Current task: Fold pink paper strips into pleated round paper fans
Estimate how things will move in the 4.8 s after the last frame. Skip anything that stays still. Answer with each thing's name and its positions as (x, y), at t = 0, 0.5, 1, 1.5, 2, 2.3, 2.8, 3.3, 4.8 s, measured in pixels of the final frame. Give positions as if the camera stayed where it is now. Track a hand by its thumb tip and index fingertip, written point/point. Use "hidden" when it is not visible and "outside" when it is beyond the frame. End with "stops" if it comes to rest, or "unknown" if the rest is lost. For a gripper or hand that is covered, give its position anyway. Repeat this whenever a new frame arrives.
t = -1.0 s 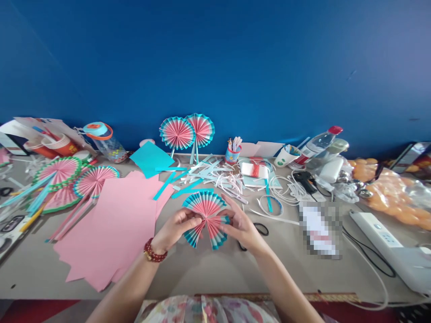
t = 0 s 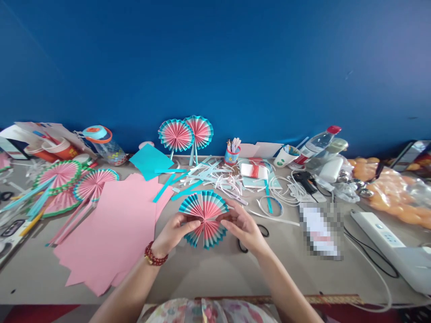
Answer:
pink and teal pleated paper fan: (205, 220) (210, 227) (208, 218) (200, 230) (196, 242) (199, 241) (200, 234) (203, 235) (197, 237)
thin white tape roll: (271, 206) (271, 206) (271, 206) (271, 206) (271, 206) (273, 205) (277, 216) (238, 214) (252, 224)
left hand: (200, 221)/(203, 221) (208, 228)/(209, 227) (202, 217)/(209, 215) (201, 220)/(210, 221) (205, 222)/(204, 238) (206, 223)/(204, 237) (208, 228)/(211, 227) (220, 227)/(222, 223) (204, 228)/(205, 230)
right hand: (224, 220)/(224, 201) (218, 222)/(218, 212) (218, 229)/(222, 225) (239, 232)/(234, 226) (270, 212)/(267, 211) (269, 209)/(268, 210) (269, 214)/(267, 213) (241, 232)/(238, 234) (251, 232)/(249, 235)

